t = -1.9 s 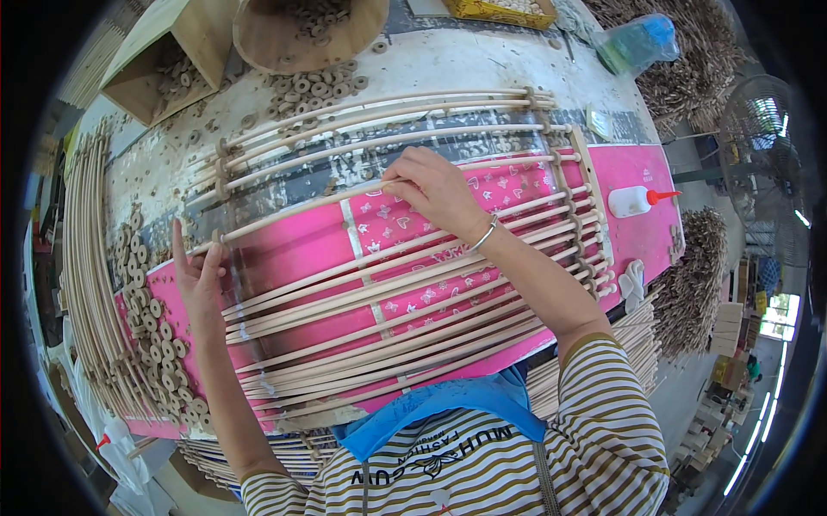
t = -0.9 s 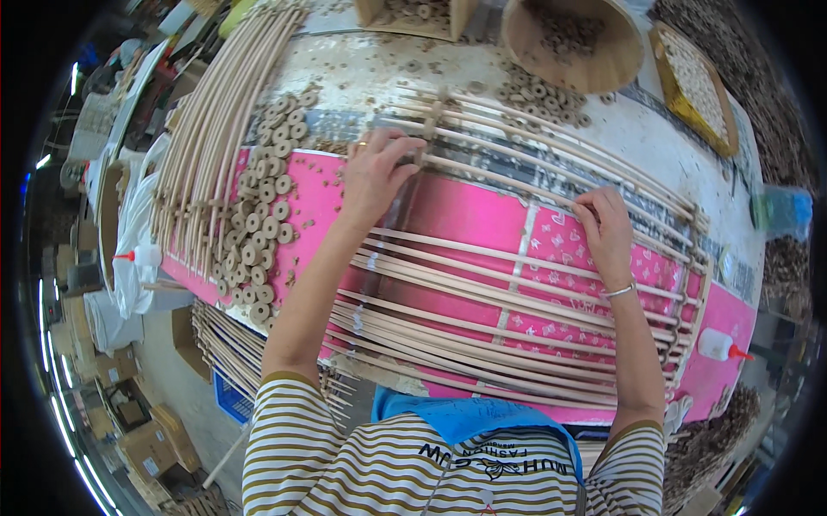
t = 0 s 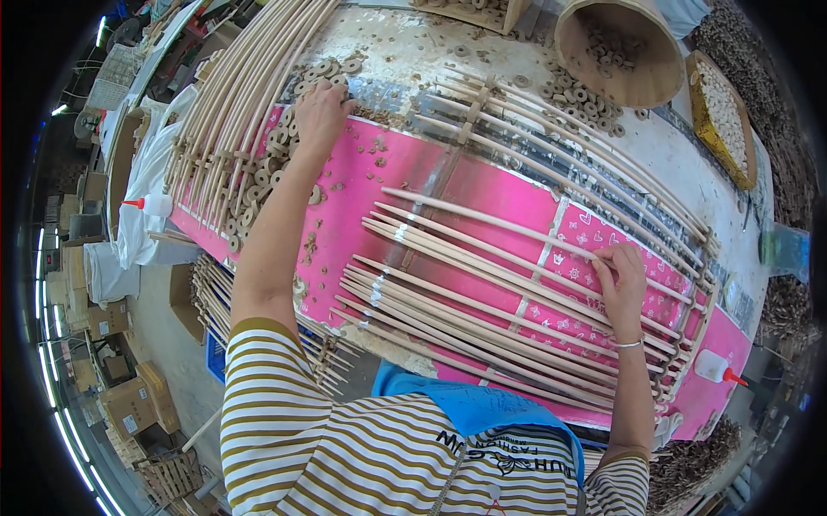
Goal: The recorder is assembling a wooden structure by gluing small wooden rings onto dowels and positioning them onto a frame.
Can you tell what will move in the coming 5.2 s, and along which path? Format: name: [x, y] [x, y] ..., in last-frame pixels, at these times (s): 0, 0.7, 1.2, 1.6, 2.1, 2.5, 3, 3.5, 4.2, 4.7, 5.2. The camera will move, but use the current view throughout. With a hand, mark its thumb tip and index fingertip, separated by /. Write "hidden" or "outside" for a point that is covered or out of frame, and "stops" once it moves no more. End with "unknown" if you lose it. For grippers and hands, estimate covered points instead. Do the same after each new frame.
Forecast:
wooden dowel: [552, 240] [552, 213] [557, 208] [556, 213] [556, 215] [568, 208] [565, 207] [562, 202] stops
wooden dowel: [540, 271] [540, 271] [540, 271] [540, 271] [540, 271] [540, 271] [540, 271] [540, 271] [540, 271] [540, 267] [552, 230]
small wooden ring: hidden [320, 113] [375, 123] [398, 139] [407, 143] [437, 146] [461, 154] stops
small wooden ring: hidden hidden hidden hidden hidden hidden hidden hidden [342, 99] [338, 92] [379, 134]
left hand: [351, 105]/[343, 91] [323, 123]/[323, 104] [366, 127]/[378, 124] [391, 139]/[398, 140] [396, 146]/[403, 145] [415, 149]/[419, 147] [443, 164]/[457, 130] [442, 166]/[453, 140] [350, 109]/[346, 88] [343, 98]/[345, 82] [366, 128]/[381, 119]
right hand: [598, 261]/[602, 258] [610, 254]/[611, 249] [607, 249]/[609, 242] [603, 248]/[608, 241] [591, 239]/[598, 230] [603, 232]/[608, 228] [608, 235]/[612, 232] [603, 230]/[609, 227] [584, 289]/[591, 276] [580, 289]/[586, 282] [595, 260]/[596, 255]

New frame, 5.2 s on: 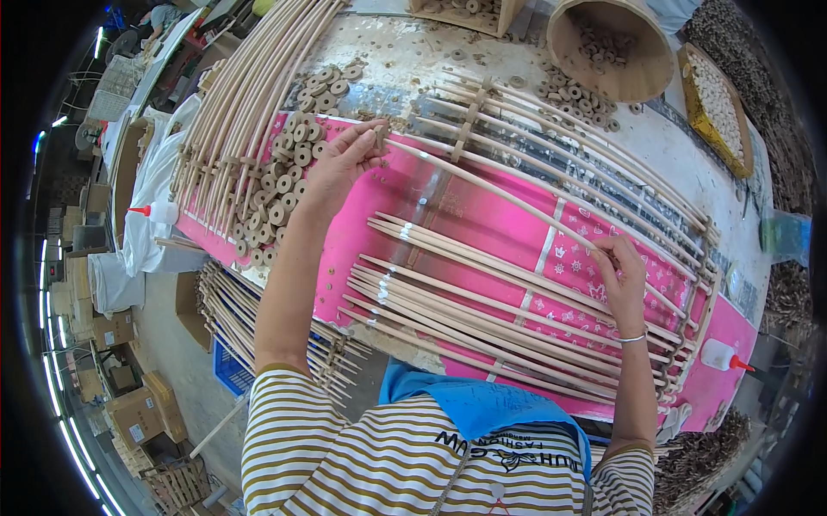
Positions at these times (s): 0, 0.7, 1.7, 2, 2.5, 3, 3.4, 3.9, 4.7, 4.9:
wooden dowel: [536, 277] [536, 277] [536, 277] [536, 277] [536, 277] [536, 277] [536, 277] [537, 278] [544, 251] [543, 252]
small wooden ring: [381, 137] [406, 154] [416, 159] [440, 166] [444, 175] stops
small wooden ring: hidden hidden hidden hidden hidden hidden hidden [360, 99] [360, 176] [370, 183]
left hand: [368, 130]/[382, 122] [401, 143]/[406, 146] [390, 150]/[392, 135] [428, 179]/[441, 142] [439, 188]/[448, 163] [449, 181]/[456, 153] [344, 94]/[336, 82] [362, 104]/[356, 90] [344, 171]/[361, 162] [360, 174]/[370, 156]
right hand: [597, 252]/[597, 247] [594, 252]/[598, 245] [593, 237]/[598, 236] [599, 242]/[603, 238] [598, 238]/[604, 234] [606, 235]/[611, 230] [594, 293]/[601, 280] [581, 305]/[589, 294] [601, 284]/[603, 277] [599, 281]/[602, 275]

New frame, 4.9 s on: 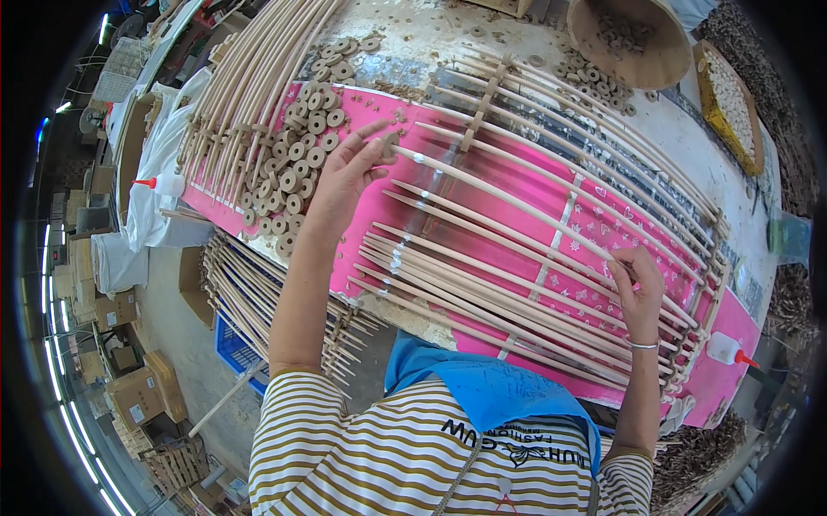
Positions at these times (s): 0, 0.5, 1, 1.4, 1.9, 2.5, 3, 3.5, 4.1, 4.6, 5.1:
wooden dowel: [561, 227] [572, 219] [572, 213] stops
wooden dowel: [550, 254] [550, 254] [550, 254] [550, 254] [550, 254] [553, 254] [556, 247] [561, 228] [563, 223] stops
small wooden ring: [388, 151] [417, 149] [441, 151] [460, 153] [457, 162] stops
small wooden ring: hidden hidden hidden hidden hidden [337, 119] [333, 109] [365, 124] [407, 149] [414, 159] [431, 160]
left hand: [378, 141]/[387, 125] [408, 148]/[369, 106] [420, 153]/[384, 102] [437, 167]/[443, 127] [447, 178]/[459, 149] [341, 127]/[338, 107] [332, 126]/[336, 106] [357, 120]/[365, 115] [404, 145]/[383, 108] [400, 161]/[379, 111] [397, 167]/[394, 128]
right hand: [613, 262]/[616, 256] [608, 244]/[612, 234] [604, 237]/[609, 235] [611, 244]/[617, 236] [610, 237]/[615, 233] [592, 275]/[599, 270] [598, 272]/[604, 271] [609, 261]/[609, 258] [603, 251]/[608, 246] [591, 247]/[599, 242] [597, 244]/[601, 240]

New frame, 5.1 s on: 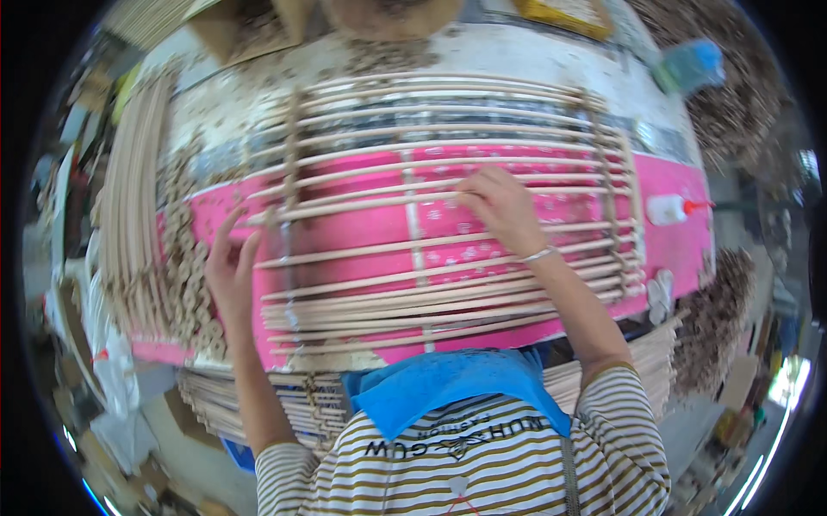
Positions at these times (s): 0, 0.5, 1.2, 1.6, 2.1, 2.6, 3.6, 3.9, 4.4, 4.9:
wooden dowel: [416, 244] [416, 244] [416, 244] [421, 243] [414, 230] [409, 233] [419, 227] [417, 227] [417, 230] [421, 240]
small wooden ring: [271, 218] [291, 230] stops
small wooden ring: hidden hidden hidden [216, 260] [227, 250] [234, 252] [279, 247] [278, 252] [290, 253] [294, 258]
left hand: [257, 237]/[239, 207] [296, 237]/[289, 209] [286, 234]/[278, 212] [224, 265]/[214, 243] [227, 250]/[231, 233] [234, 250]/[239, 232] [276, 255]/[238, 221] [267, 265]/[245, 231] [297, 263]/[291, 239] [229, 261]/[213, 240]
right hand: [462, 199]/[466, 193] [471, 200]/[475, 197] [471, 203]/[474, 193] [473, 241]/[473, 228] [472, 228]/[473, 221] [472, 228]/[472, 221] [454, 225]/[460, 219] [456, 225]/[460, 219] [464, 226]/[469, 217] [476, 250]/[478, 244]

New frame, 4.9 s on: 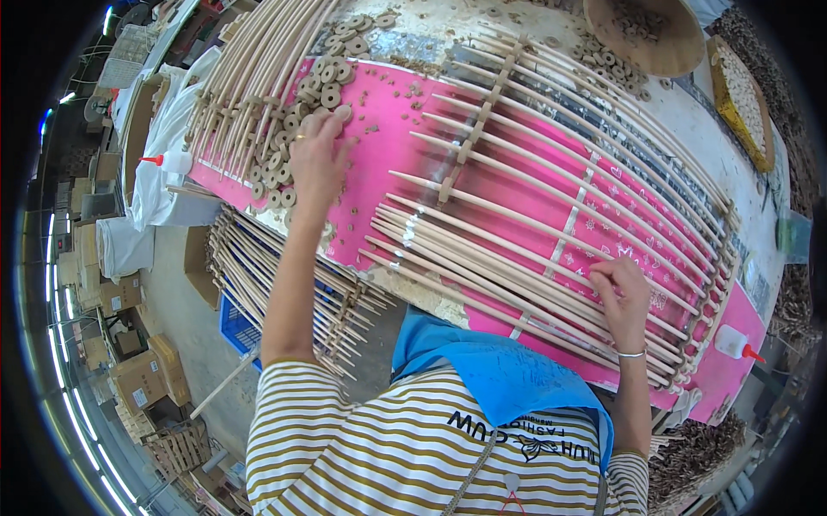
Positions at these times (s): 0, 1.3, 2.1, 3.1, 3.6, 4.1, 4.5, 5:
wooden dowel: [566, 237] [568, 227] [568, 227] [568, 227] [568, 227] [568, 227] [589, 178] [589, 175]
wooden dowel: [553, 264] [548, 280] [551, 270] [563, 242] [562, 242] [560, 248] [570, 227] [570, 227]
small wooden ring: [445, 191] [445, 191] [445, 191] [445, 191] [445, 191] [445, 191] [490, 122] [497, 128]
small wooden ring: [342, 115] [347, 178] [393, 189] [413, 176] [433, 189] [436, 195] [453, 175] [453, 175]
left hand: [356, 143]/[352, 115] [345, 181]/[349, 167] [381, 188]/[394, 182] [383, 173]/[383, 159] [424, 201]/[437, 170] [430, 210]/[443, 178] [396, 163]/[380, 123] [343, 96]/[336, 71]
right hand: [597, 274]/[601, 270] [577, 302]/[582, 298] [579, 287]/[586, 278] [586, 260]/[591, 253] [588, 258]/[592, 253] [585, 262]/[587, 254] [627, 212]/[629, 204] [627, 210]/[630, 204]

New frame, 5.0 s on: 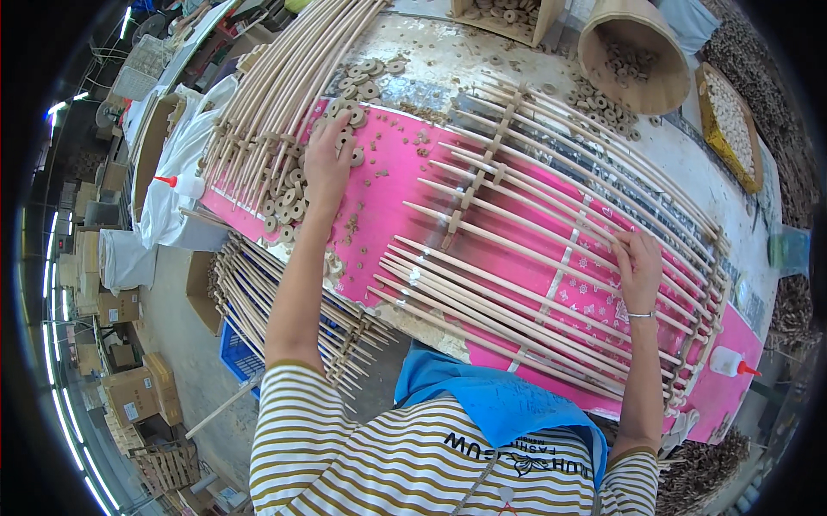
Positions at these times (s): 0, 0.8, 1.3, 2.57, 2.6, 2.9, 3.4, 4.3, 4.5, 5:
wooden dowel: [563, 267] [563, 267] [563, 267] [563, 267] [563, 267] [563, 267] [563, 267] [587, 200] [584, 205] [582, 213]
wooden dowel: [548, 303] [549, 301] [550, 297] [558, 284] [556, 284] [563, 283] [553, 284] [563, 266] stops
small wooden ring: [455, 222] [455, 222] [455, 222] [455, 222] [455, 222] [455, 222] [455, 222] [504, 152] [499, 171] [499, 175]
small wooden ring: [345, 139] [377, 189] [374, 217] [425, 224] [423, 224] [439, 224] [437, 236] [455, 220] stops
left hand: [355, 138]/[349, 114] [378, 197]/[377, 175] [369, 220]/[375, 202] [416, 227]/[393, 178] [414, 228]/[392, 179] [423, 242]/[425, 204] [432, 247]/[437, 224] [386, 202]/[377, 171] [377, 203]/[369, 176] [375, 102]/[369, 79]
right hand: [618, 245]/[621, 240] [570, 320]/[576, 308] [578, 312]/[582, 308] [567, 296]/[575, 290] [566, 295]/[574, 289] [580, 296]/[584, 290] [576, 294]/[580, 291] [633, 235]/[637, 229] stops

